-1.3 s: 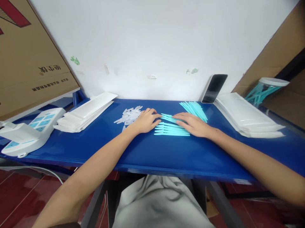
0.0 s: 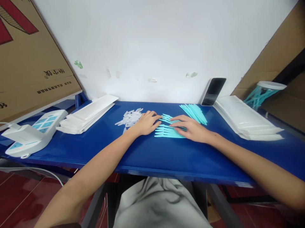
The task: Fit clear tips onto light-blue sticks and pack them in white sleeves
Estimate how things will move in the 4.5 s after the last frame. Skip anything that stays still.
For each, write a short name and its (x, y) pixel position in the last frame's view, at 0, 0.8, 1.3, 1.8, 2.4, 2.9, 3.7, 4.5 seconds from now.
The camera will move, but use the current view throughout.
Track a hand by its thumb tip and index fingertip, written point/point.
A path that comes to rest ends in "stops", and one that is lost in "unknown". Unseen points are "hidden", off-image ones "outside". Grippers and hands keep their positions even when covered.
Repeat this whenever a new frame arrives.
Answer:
right hand: (175, 129)/(169, 128) (173, 133)/(165, 129) (173, 133)/(166, 130) (174, 128)/(168, 125) (180, 121)/(181, 117) (181, 120)/(185, 115) (182, 119)/(188, 119) (181, 120)/(182, 115)

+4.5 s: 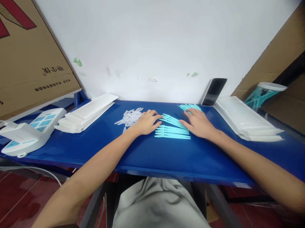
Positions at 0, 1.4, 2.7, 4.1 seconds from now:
row of light-blue sticks: (173, 128) (172, 127) (172, 128) (169, 117)
left hand: (162, 122)/(163, 118) (163, 122)/(164, 119) (141, 109)/(142, 108) (141, 114)/(143, 113)
right hand: (181, 120)/(182, 115) (177, 125)/(171, 120) (178, 127)/(171, 121) (169, 123)/(163, 113)

